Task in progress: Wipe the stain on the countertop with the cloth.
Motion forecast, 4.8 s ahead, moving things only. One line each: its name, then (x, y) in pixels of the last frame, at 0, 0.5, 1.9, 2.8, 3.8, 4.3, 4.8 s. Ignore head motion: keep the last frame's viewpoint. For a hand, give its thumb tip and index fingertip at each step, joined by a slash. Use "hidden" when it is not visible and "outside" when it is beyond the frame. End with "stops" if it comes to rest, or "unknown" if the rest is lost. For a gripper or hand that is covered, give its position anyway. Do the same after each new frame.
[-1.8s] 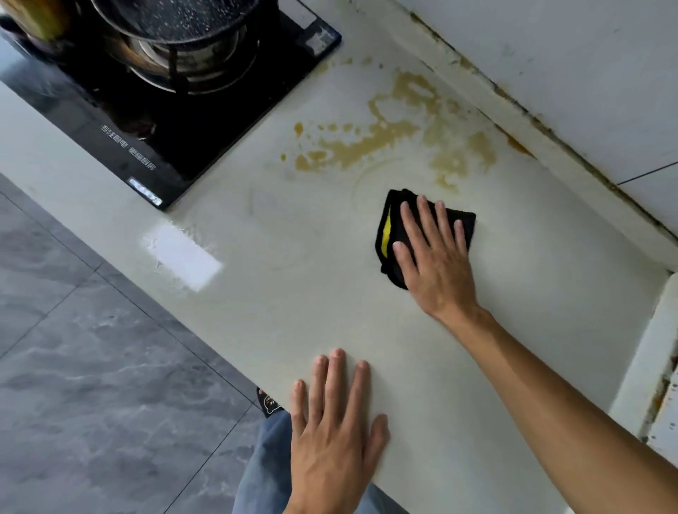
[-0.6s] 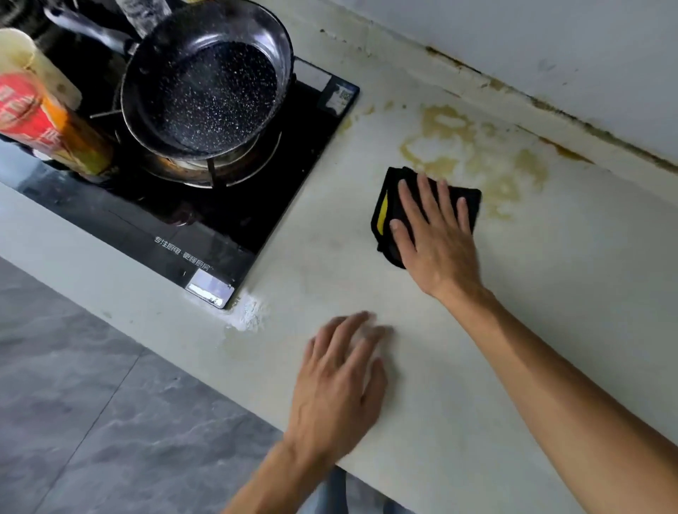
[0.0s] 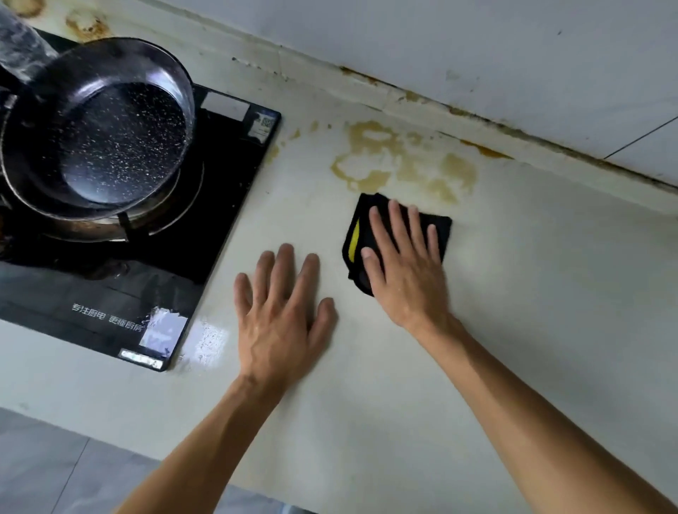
black and yellow cloth: (392, 241) (421, 207) (442, 194) (439, 227) (459, 218) (481, 176) (410, 179)
right hand: (372, 249)/(383, 210) (400, 213)/(417, 178) (425, 201)/(433, 165) (439, 191)/(455, 171) (455, 246)/(452, 220) (462, 181)/(475, 151) (394, 191)/(400, 151)

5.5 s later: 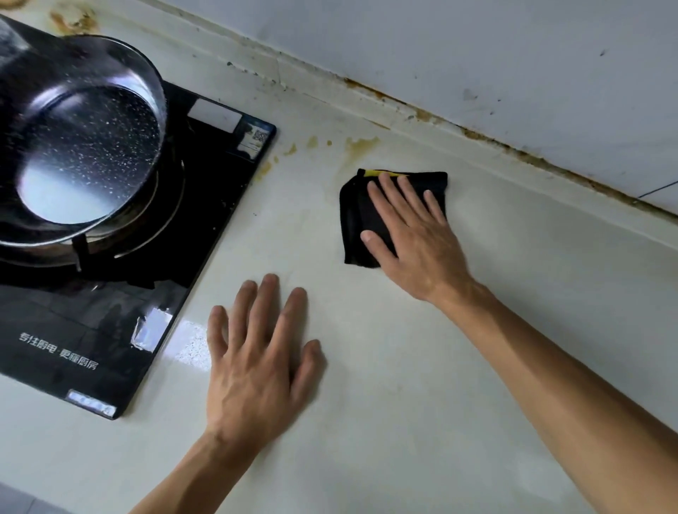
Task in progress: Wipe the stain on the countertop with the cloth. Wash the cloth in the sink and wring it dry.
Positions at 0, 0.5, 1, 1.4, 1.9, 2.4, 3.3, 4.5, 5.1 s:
black and yellow cloth: (390, 215) (350, 187) (321, 193) (287, 212) (277, 233) (266, 365) outside outside outside
left hand: (309, 345)/(291, 297) (308, 343)/(290, 294) (308, 343)/(289, 295) (307, 340)/(291, 295) (284, 410)/(269, 367) outside/(250, 497) outside outside outside
right hand: (369, 230)/(378, 183) (333, 204)/(335, 157) (302, 213)/(299, 166) (261, 235)/(266, 185) (244, 268)/(255, 207) (256, 365)/(262, 339) outside outside outside

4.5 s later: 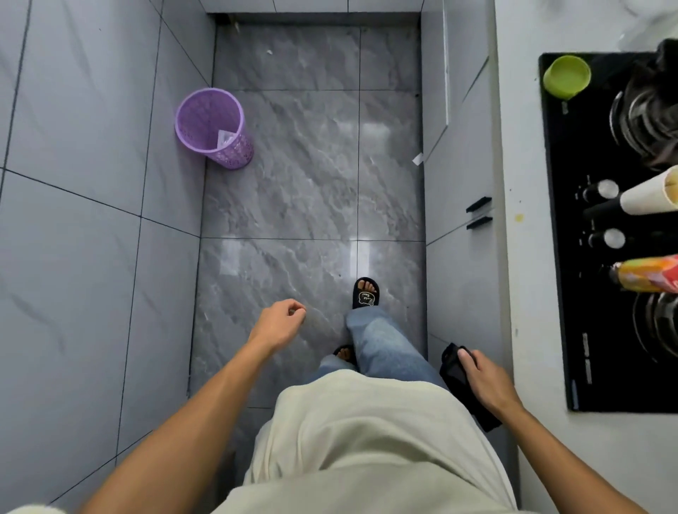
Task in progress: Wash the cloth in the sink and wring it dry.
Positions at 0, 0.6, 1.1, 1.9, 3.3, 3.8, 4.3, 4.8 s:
black and yellow cloth: (466, 386) (407, 168) (420, 142) outside outside outside outside outside
left hand: (300, 311)/(307, 315) (254, 264)/(258, 274) (274, 67)/(282, 71) (235, 30)/(237, 35) outside outside outside outside
right hand: (462, 350)/(465, 372) (398, 142)/(407, 162) (414, 120)/(419, 138) outside outside outside outside outside

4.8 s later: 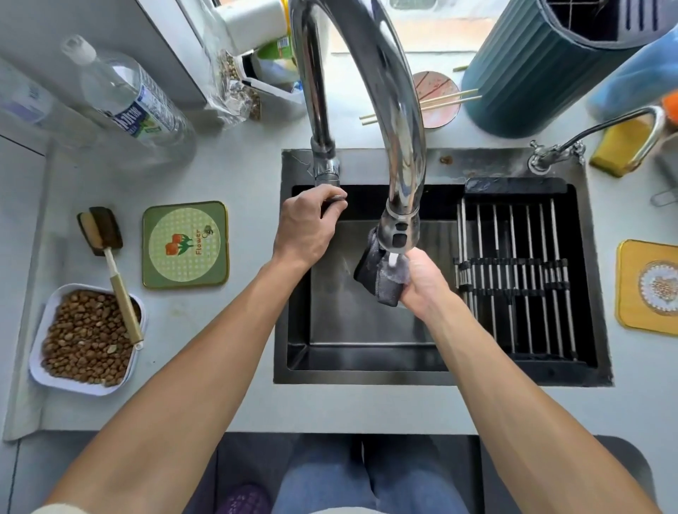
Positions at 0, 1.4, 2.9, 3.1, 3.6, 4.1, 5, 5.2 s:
black and yellow cloth: (383, 271) hidden (382, 297) (379, 287) (372, 273) (384, 280) (383, 292) (384, 293)
left hand: (342, 202)/(344, 195) (421, 247)/(422, 271) (375, 247)/(367, 271) (358, 251)/(356, 272) (411, 284)/(414, 277) (370, 243)/(384, 258) (366, 254)/(369, 271) (412, 250)/(407, 281)
right hand: (382, 238)/(377, 241) (407, 252)/(390, 261) (387, 254)/(369, 272) (407, 260)/(397, 277) (408, 243)/(385, 261) (410, 249)/(381, 257) (389, 245)/(368, 261) (395, 258)/(386, 266)

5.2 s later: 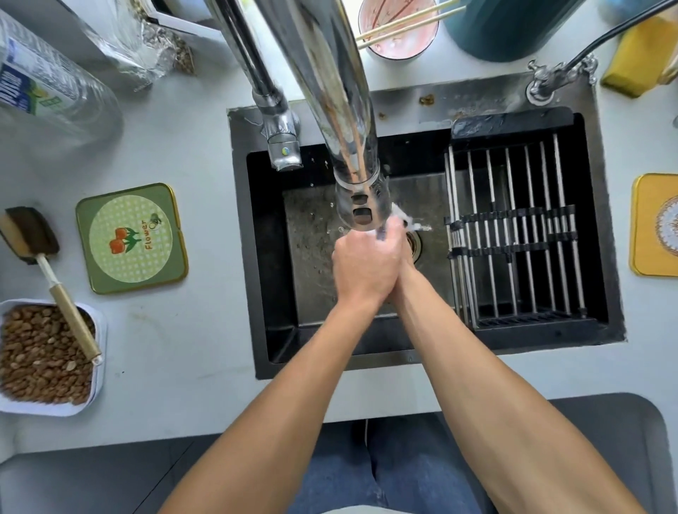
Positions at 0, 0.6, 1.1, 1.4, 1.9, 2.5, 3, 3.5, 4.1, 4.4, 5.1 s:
black and yellow cloth: (367, 269) (369, 270) (365, 255) (371, 292) (355, 250) (370, 251) (365, 277) (368, 258) (371, 256) (366, 246) hidden
left hand: (392, 218)/(389, 255) (342, 224)/(350, 251) (331, 226)/(338, 245) (381, 219)/(377, 235) (376, 248)/(360, 264) (346, 243)/(343, 245) (368, 230)/(364, 230) (335, 225)/(344, 228) (351, 252)/(354, 241) (339, 237)/(344, 236) (368, 225)/(373, 250)
right hand: (376, 227)/(366, 238) (379, 214)/(350, 238) (379, 199)/(356, 216) (378, 230)/(355, 244) (379, 237)/(368, 254) (391, 251)/(392, 237) (362, 282)/(352, 254) (377, 280)/(367, 264) (395, 262)/(390, 254) (394, 254)/(374, 231) (378, 217)/(365, 232)

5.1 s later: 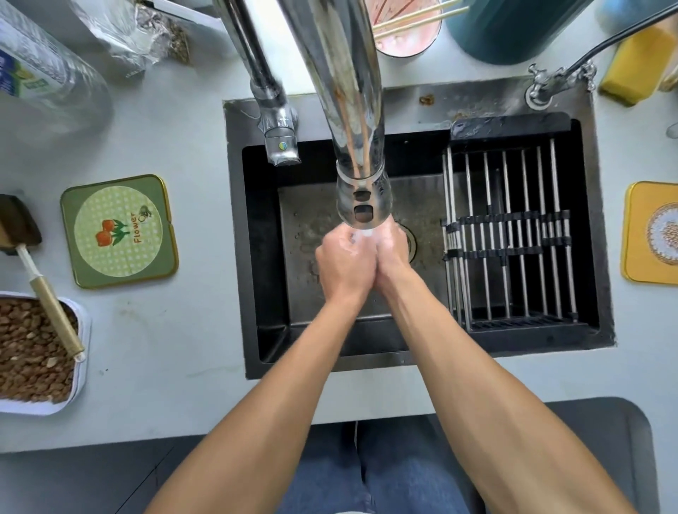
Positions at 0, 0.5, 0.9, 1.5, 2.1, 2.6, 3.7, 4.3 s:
black and yellow cloth: hidden hidden hidden (359, 269) (363, 261) (359, 252) (363, 279) hidden
left hand: (365, 224)/(370, 250) (371, 220)/(369, 241) (366, 226)/(370, 249) (338, 219)/(344, 242) (344, 223)/(340, 252) (379, 275)/(386, 277) (345, 228)/(354, 254) (372, 229)/(379, 250)
right hand: (375, 216)/(362, 231) (366, 220)/(362, 235) (368, 219)/(359, 229) (370, 219)/(347, 231) (376, 224)/(362, 234) (368, 238)/(355, 247) (360, 236)/(344, 249) (382, 214)/(362, 231)

